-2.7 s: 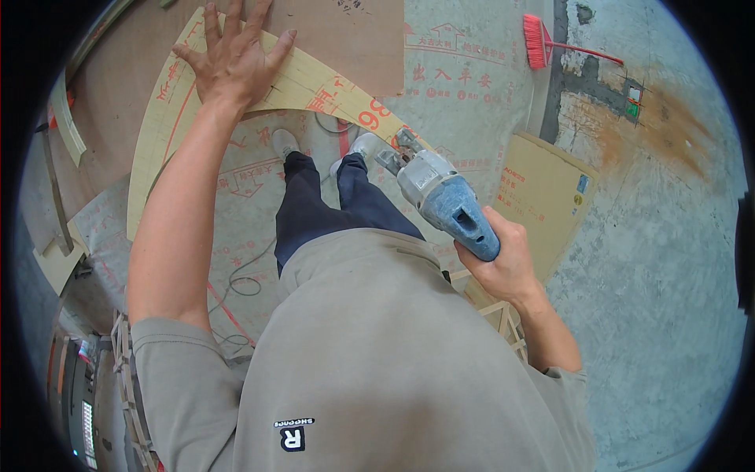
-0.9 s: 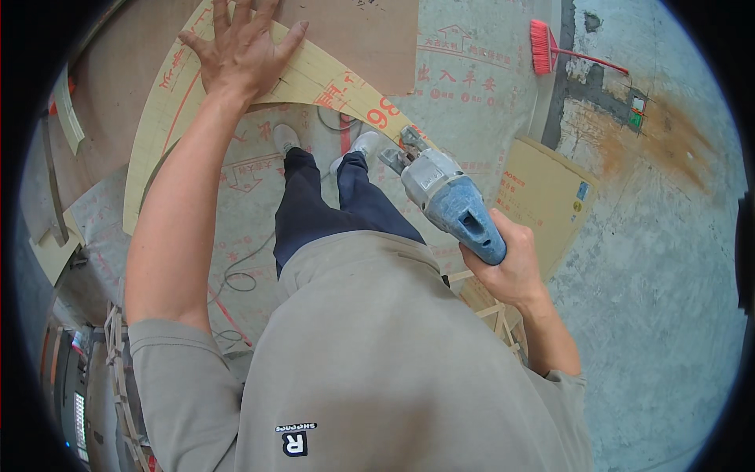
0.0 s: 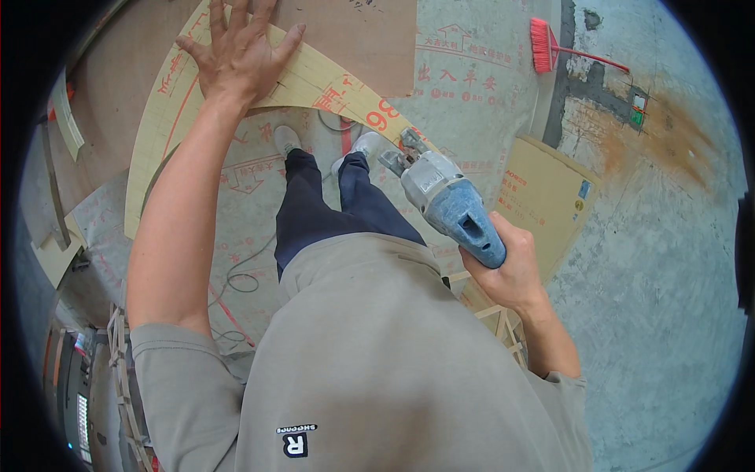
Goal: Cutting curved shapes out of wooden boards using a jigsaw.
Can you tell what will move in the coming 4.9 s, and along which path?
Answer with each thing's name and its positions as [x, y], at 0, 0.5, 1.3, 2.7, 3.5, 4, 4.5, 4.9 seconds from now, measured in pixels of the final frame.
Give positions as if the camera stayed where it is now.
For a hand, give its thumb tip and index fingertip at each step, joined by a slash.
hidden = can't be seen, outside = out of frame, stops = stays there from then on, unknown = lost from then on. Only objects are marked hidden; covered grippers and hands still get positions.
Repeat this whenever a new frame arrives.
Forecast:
blue and silver jigsaw: [447, 199] [450, 201] [455, 204] [447, 254] [444, 243] [445, 212] [442, 199] [451, 202]
curved plywood piece with red 36 print: hidden hidden hidden [239, 66] [259, 64] [243, 66] [225, 69] hidden

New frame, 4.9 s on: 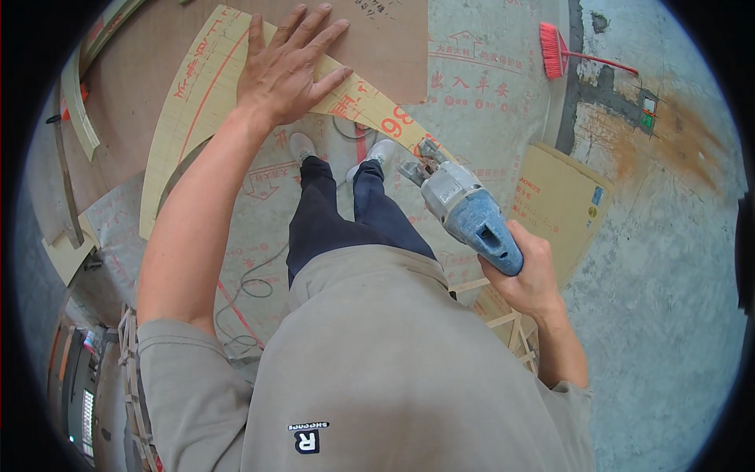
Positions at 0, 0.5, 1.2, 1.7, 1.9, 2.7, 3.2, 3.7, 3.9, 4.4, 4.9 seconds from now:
blue and silver jigsaw: [466, 209] [461, 205] [457, 200] [458, 202] [457, 201] [454, 199] [454, 199] [455, 200] [450, 197] [449, 196] [453, 213]

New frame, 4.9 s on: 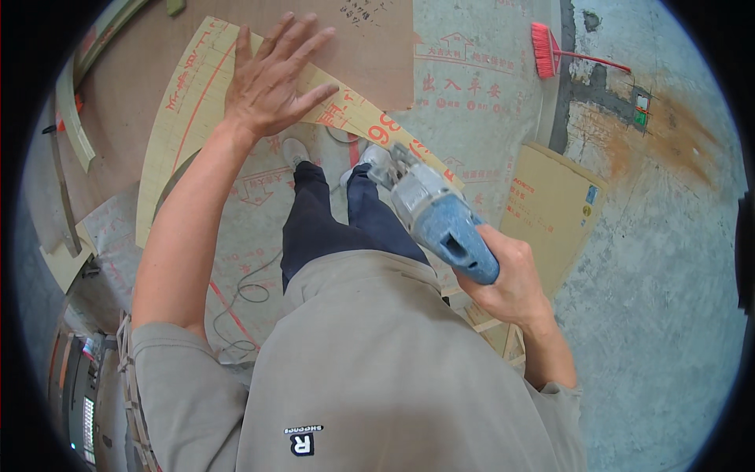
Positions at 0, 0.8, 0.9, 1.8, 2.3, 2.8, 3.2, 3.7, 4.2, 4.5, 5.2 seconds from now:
blue and silver jigsaw: [441, 217] [490, 248] [496, 241] [480, 225] [460, 231] [481, 245] [524, 273] [459, 235] [458, 216] [455, 214] [453, 211]
curved plywood piece with red 36 print: [226, 90] [208, 183] [179, 253] [44, 207] [52, 213] stops
curved plywood piece with red B1 print: [67, 100] [67, 100] [67, 100] [67, 100] hidden hidden [218, 96] [219, 91] [225, 76] stops
left hand: [329, 82]/[331, 29] [293, 134]/[306, 64] [275, 153]/[264, 75] unknown
right hand: [463, 267]/[466, 245] [492, 276]/[498, 261] [496, 264]/[501, 249] [490, 231]/[497, 220] [471, 245]/[480, 234] [488, 263]/[494, 254] [524, 300]/[534, 285] [473, 282]/[484, 258] [475, 259]/[482, 233] [470, 262]/[477, 245] [470, 261]/[477, 239]

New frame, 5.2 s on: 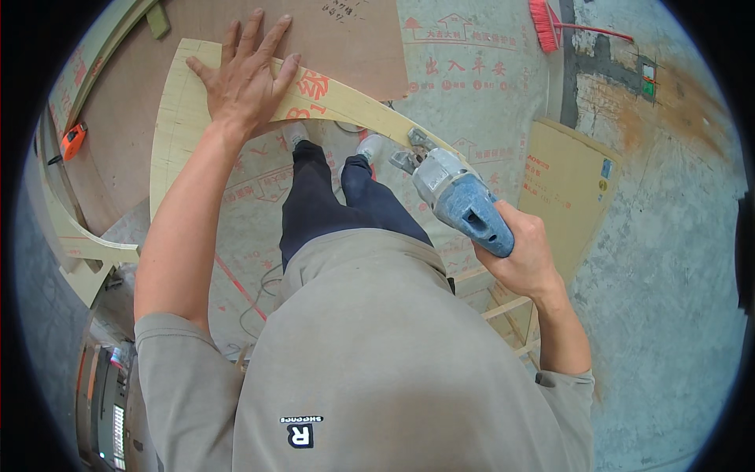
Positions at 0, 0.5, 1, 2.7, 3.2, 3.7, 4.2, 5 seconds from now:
blue and silver jigsaw: [457, 195] [454, 192] [451, 190] hidden [443, 185] [453, 192] [440, 184] [474, 258]

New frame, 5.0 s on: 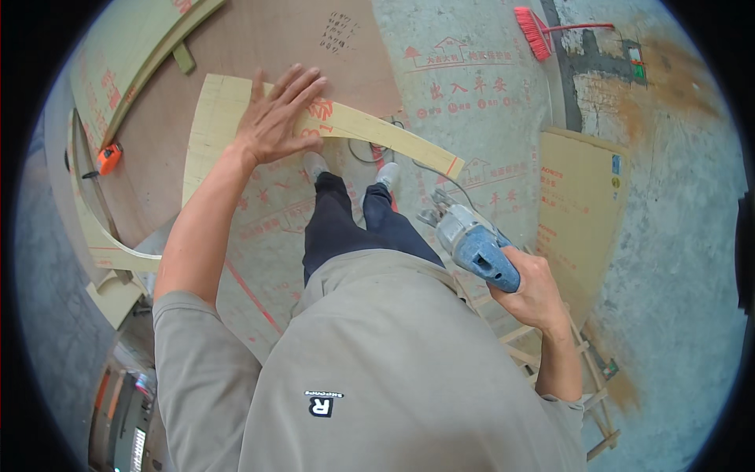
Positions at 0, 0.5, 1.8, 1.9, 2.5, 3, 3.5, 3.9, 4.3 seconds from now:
blue and silver jigsaw: [474, 244] [531, 272] [306, 69] stops
curved plywood piece with red 36 print: [101, 247] [101, 247] [101, 247] [101, 247] [101, 247] [101, 247] [133, 264] [94, 239] [80, 269]
curved plywood piece with red B1 print: [234, 118] [232, 129] [105, 263] [101, 261] [97, 261] [114, 229] [109, 237] [97, 253] [74, 289]
left hand: [318, 128]/[318, 73] [301, 143]/[327, 103] [101, 237]/[87, 210] [96, 240]/[89, 210] [89, 222]/[75, 217] [104, 191]/[88, 192] [154, 267]/[165, 252] [134, 263]/[144, 251] [110, 281]/[117, 271]
right hand: [493, 283]/[495, 267] [533, 279]/[533, 277] [299, 120]/[305, 77] [296, 124]/[306, 80] [262, 178]/[246, 144] [185, 268]/[180, 225] [159, 277]/[171, 241] [166, 302]/[156, 264] [144, 318]/[128, 286]

